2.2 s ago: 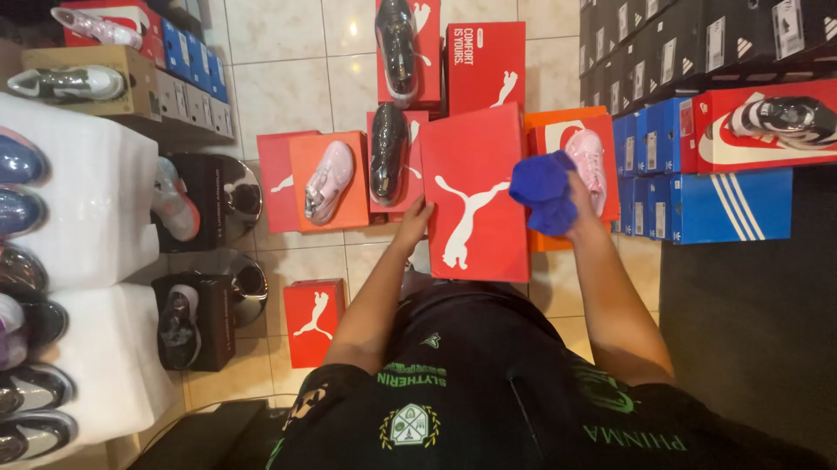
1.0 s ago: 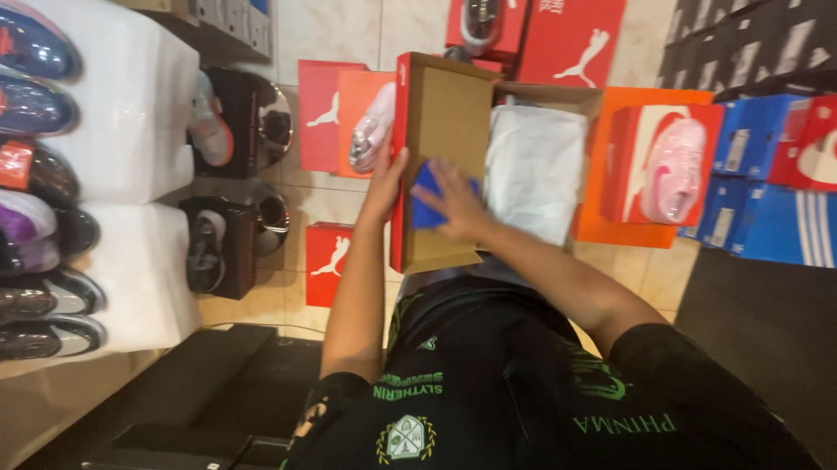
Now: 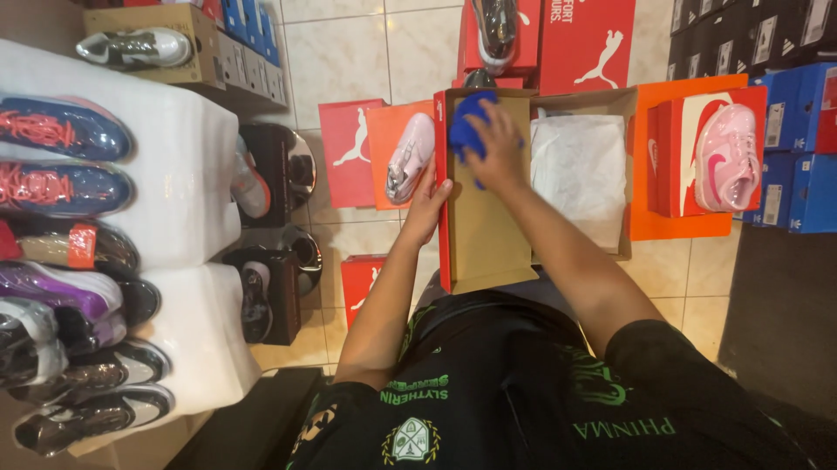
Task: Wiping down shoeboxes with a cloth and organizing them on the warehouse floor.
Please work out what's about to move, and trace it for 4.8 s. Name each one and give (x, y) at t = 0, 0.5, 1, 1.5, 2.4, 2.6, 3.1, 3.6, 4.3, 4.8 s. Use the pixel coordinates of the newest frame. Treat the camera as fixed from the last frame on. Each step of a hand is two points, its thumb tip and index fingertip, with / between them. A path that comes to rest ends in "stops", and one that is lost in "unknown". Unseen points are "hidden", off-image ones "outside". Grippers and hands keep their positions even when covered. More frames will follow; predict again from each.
blue cloth: (472, 124) (476, 126) (514, 119) (511, 120) (513, 118) (472, 149) (476, 125) (474, 147) (518, 122) (496, 122)
right hand: (467, 151)/(467, 117) (470, 155)/(466, 118) (499, 130)/(518, 99) (493, 132)/(515, 100) (492, 126)/(516, 96) (455, 166)/(459, 131) (461, 137)/(467, 105) (462, 167)/(464, 129) (508, 125)/(526, 97) (480, 124)/(499, 97)

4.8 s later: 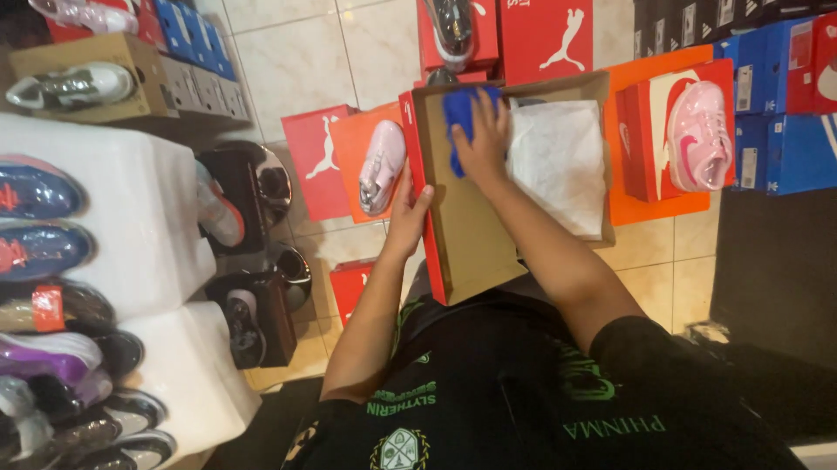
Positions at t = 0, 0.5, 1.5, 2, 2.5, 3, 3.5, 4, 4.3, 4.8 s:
blue cloth: (467, 123) (455, 170) (460, 246) (458, 245) (448, 211) (452, 121) (469, 134) (434, 115) (472, 134) (436, 130)
right hand: (452, 127)/(468, 97) (442, 194)/(442, 159) (461, 278)/(449, 240) (456, 271)/(446, 233) (441, 241)/(440, 199) (444, 129)/(456, 99) (459, 149)/(469, 117) (422, 140)/(424, 103) (463, 146)/(475, 115) (422, 153)/(427, 114)

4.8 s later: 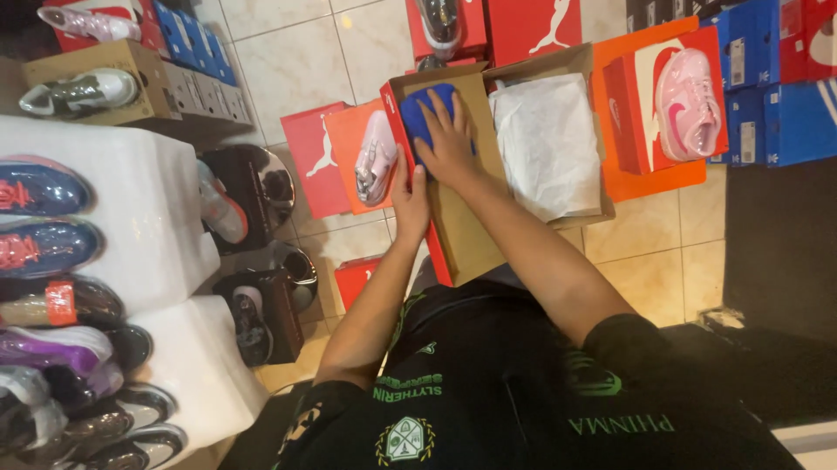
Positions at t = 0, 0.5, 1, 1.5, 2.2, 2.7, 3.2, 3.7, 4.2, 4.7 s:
blue cloth: (426, 117) (460, 190) (476, 169) (471, 195) (418, 112) (465, 128) (462, 223) (457, 113) (691, 233) (684, 260)
red Puma shoebox: (493, 162) (492, 156) (493, 157) (494, 153) (496, 154) (494, 158) (497, 162) (500, 158) (549, 157) (545, 162)
left hand: (421, 170)/(400, 144) (420, 168)/(399, 145) (420, 169)/(400, 145) (419, 167)/(402, 147) (419, 170)/(403, 149) (422, 169)/(400, 145) (418, 171)/(400, 147) (424, 170)/(407, 146) (511, 167)/(491, 147) (524, 179)/(493, 170)
right hand: (415, 142)/(417, 103) (447, 214)/(453, 174) (464, 194)/(474, 153) (465, 221)/(464, 181) (412, 139)/(411, 98) (452, 145)/(464, 108) (461, 256)/(450, 217) (455, 130)/(459, 91) (704, 235)/(709, 208) (688, 260)/(675, 228)

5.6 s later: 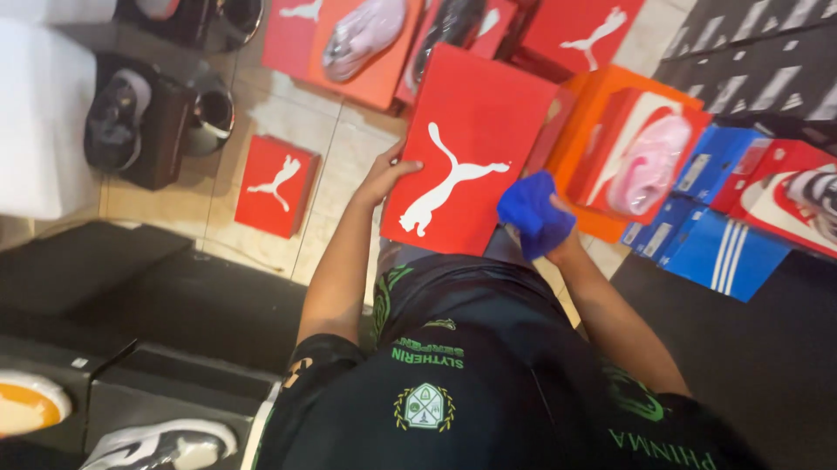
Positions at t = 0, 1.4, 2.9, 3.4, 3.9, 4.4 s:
blue cloth: (534, 214) (553, 140) (446, 125) (385, 113) (349, 115) (339, 124)
red Puma shoebox: (468, 150) (374, 107) (325, 135) (304, 131) (299, 133) (300, 150)
left hand: (425, 167)/(409, 139) (343, 146)/(357, 142) (313, 165)/(336, 168) (306, 142)/(324, 143) (311, 133)/(324, 128) (287, 175)/(286, 182)
right hand: (529, 197)/(533, 182) (625, 113)/(611, 101) (432, 101)/(440, 104) (375, 104)/(375, 98) (336, 100)/(346, 95) (327, 117)/(336, 111)

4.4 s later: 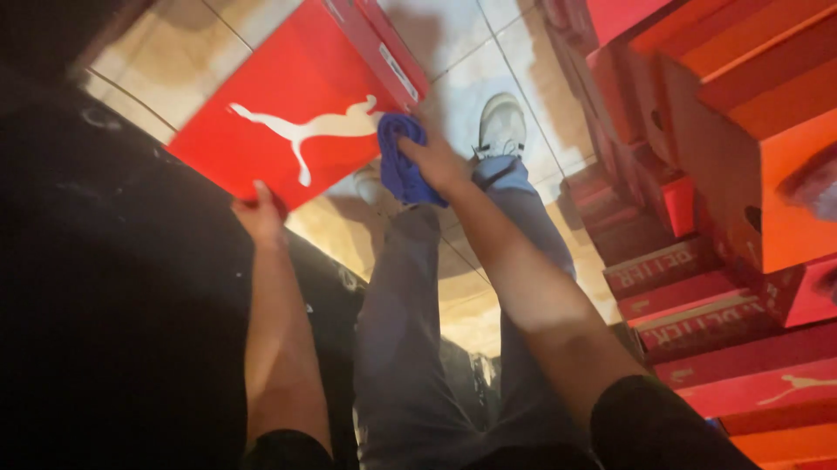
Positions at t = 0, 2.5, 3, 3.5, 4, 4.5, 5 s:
blue cloth: (407, 159) hidden outside outside outside outside outside
red Puma shoebox: (294, 115) (353, 223) stops
red Puma shoebox: (634, 13) outside outside (481, 158) outside outside (729, 463)
left hand: (264, 178)/(258, 182) outside outside (266, 246)/(236, 206) outside outside outside

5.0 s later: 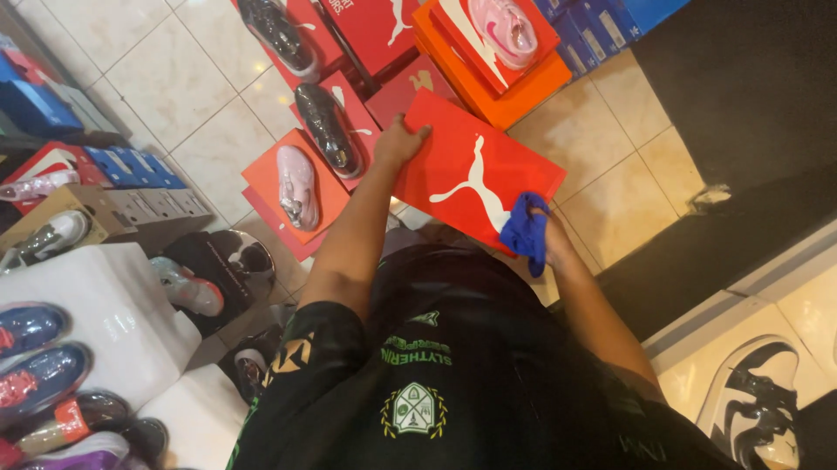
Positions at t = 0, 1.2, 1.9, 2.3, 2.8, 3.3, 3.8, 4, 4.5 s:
blue cloth: (526, 232) (485, 181) (452, 174) (445, 181) (446, 145) (391, 143) (402, 131) (445, 166) (426, 186)
red Puma shoebox: (473, 174) (432, 145) (428, 129) (428, 129) (428, 129) (410, 129) (416, 126) (414, 123) (407, 128)
left hand: (430, 126)/(402, 117) (418, 85)/(405, 66) (461, 188)/(437, 178) (462, 184)/(452, 168) (410, 181)/(392, 170) (413, 208)/(391, 200) (419, 204)/(403, 197) (418, 203)/(401, 194) (401, 210)/(383, 196)
right hand: (522, 208)/(522, 209) (487, 198)/(504, 172) (473, 182)/(469, 149) (455, 192)/(442, 149) (446, 153)/(442, 128) (415, 168)/(393, 138) (428, 147)/(395, 138) (476, 177)/(433, 178) (453, 198)/(419, 198)

